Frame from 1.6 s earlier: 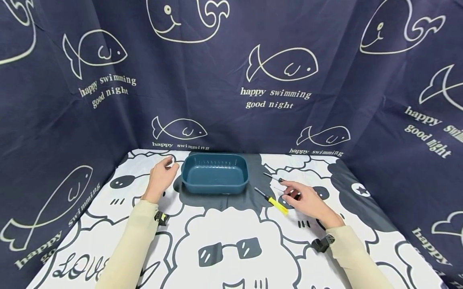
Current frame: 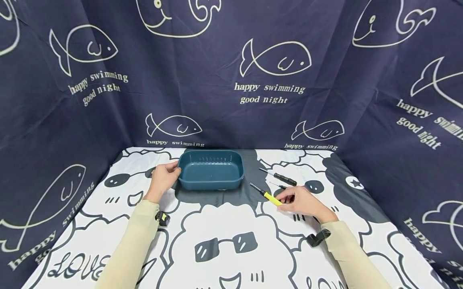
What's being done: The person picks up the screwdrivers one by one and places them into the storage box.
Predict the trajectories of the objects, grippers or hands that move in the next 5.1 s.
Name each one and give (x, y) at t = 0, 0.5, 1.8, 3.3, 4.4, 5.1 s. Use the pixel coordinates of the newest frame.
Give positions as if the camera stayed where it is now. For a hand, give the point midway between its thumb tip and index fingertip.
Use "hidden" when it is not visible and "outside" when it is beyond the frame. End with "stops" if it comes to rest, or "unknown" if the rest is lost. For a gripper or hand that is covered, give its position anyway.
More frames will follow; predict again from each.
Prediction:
yellow-handled screwdriver: (268, 197) (266, 196) (269, 175) (235, 159) (220, 157) (216, 160)
right hand: (282, 206) (283, 203) (286, 180) (250, 163) (235, 161) (230, 163)

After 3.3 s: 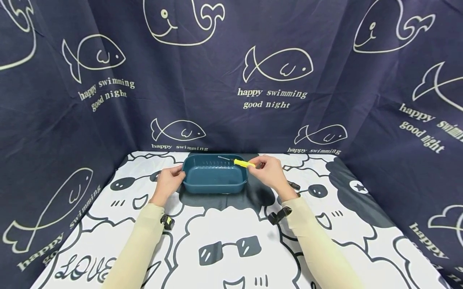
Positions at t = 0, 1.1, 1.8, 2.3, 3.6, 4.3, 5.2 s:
yellow-handled screwdriver: (238, 162) (223, 160) (219, 163) (218, 166) (218, 178) stops
right hand: (253, 166) (238, 164) (234, 166) (231, 168) (229, 170) (230, 167) (240, 165)

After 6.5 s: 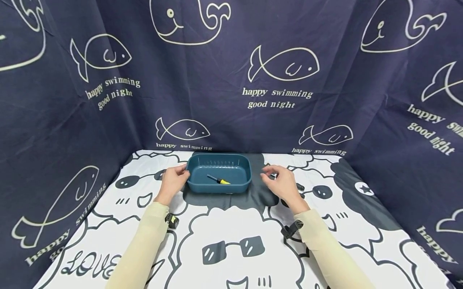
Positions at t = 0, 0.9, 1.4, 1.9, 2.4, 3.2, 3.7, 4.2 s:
right hand: (267, 173) (278, 176) (282, 179) (285, 181) (288, 183) (295, 187) (300, 189) (304, 192)

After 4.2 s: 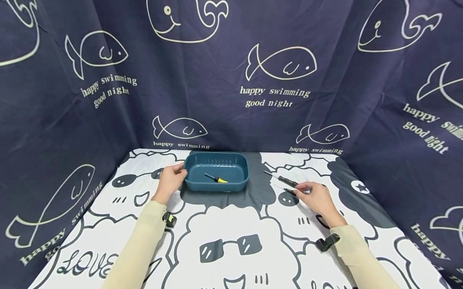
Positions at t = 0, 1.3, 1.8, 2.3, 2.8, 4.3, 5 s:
small thin black screwdriver: (288, 190) (289, 191) (289, 191) (289, 190) (291, 183) (274, 171) (263, 167)
right hand: (301, 190) (302, 194) (302, 194) (302, 193) (300, 187) (285, 174) (274, 170)

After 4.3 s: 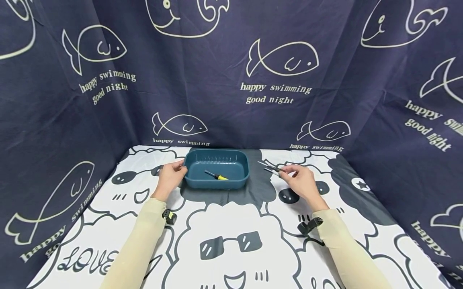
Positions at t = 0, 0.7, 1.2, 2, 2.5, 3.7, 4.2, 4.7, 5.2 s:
small thin black screwdriver: (275, 169) (264, 165) (253, 163) (240, 163) (234, 162) (223, 162) (221, 163) (222, 174) (222, 164)
right hand: (285, 171) (274, 168) (263, 165) (249, 165) (243, 164) (231, 163) stops

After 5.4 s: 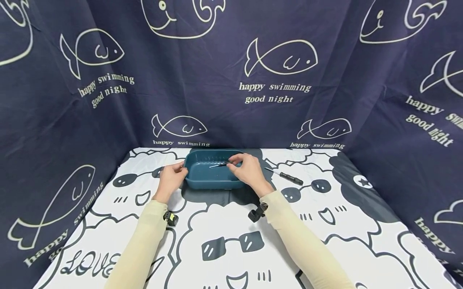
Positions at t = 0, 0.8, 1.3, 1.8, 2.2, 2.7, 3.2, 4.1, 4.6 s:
right hand: (233, 163) (246, 161) (257, 158) (269, 159) (280, 161) (291, 165) (296, 168) (300, 179) (300, 181)

